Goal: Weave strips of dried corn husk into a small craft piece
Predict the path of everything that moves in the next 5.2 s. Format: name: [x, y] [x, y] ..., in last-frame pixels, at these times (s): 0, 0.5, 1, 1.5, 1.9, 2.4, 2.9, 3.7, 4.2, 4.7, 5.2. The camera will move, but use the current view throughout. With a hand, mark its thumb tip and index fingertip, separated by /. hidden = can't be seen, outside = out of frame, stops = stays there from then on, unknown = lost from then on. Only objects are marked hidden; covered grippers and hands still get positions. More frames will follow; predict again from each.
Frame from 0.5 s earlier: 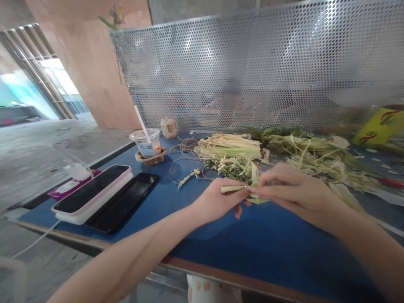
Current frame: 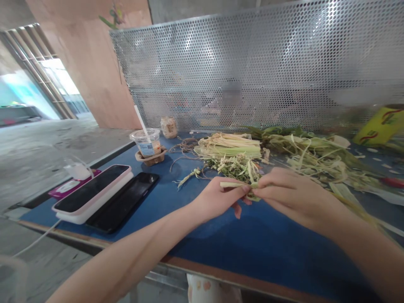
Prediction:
small woven corn husk piece: [252, 188] [256, 184] [254, 185] [254, 187] [256, 180] [255, 190] [267, 172] [253, 176] [247, 178] [249, 183] [240, 177]
left hand: [253, 187]/[253, 198] [255, 202]/[256, 194] [257, 203]/[255, 198] [257, 204]/[258, 200] [254, 197]/[253, 188] [253, 199]/[233, 176] [252, 198]/[233, 175] [252, 188]/[251, 175] [250, 192]/[244, 186] [257, 195]/[253, 192] [248, 185]/[244, 181]
right hand: [266, 195]/[255, 199] [271, 193]/[259, 197] [270, 194]/[256, 198] [266, 206]/[254, 210] [255, 194]/[259, 166] [249, 204]/[248, 199] [266, 171]/[264, 167] [259, 173]/[250, 181] [250, 185]/[250, 168] [262, 175]/[267, 182] [251, 190]/[258, 207]

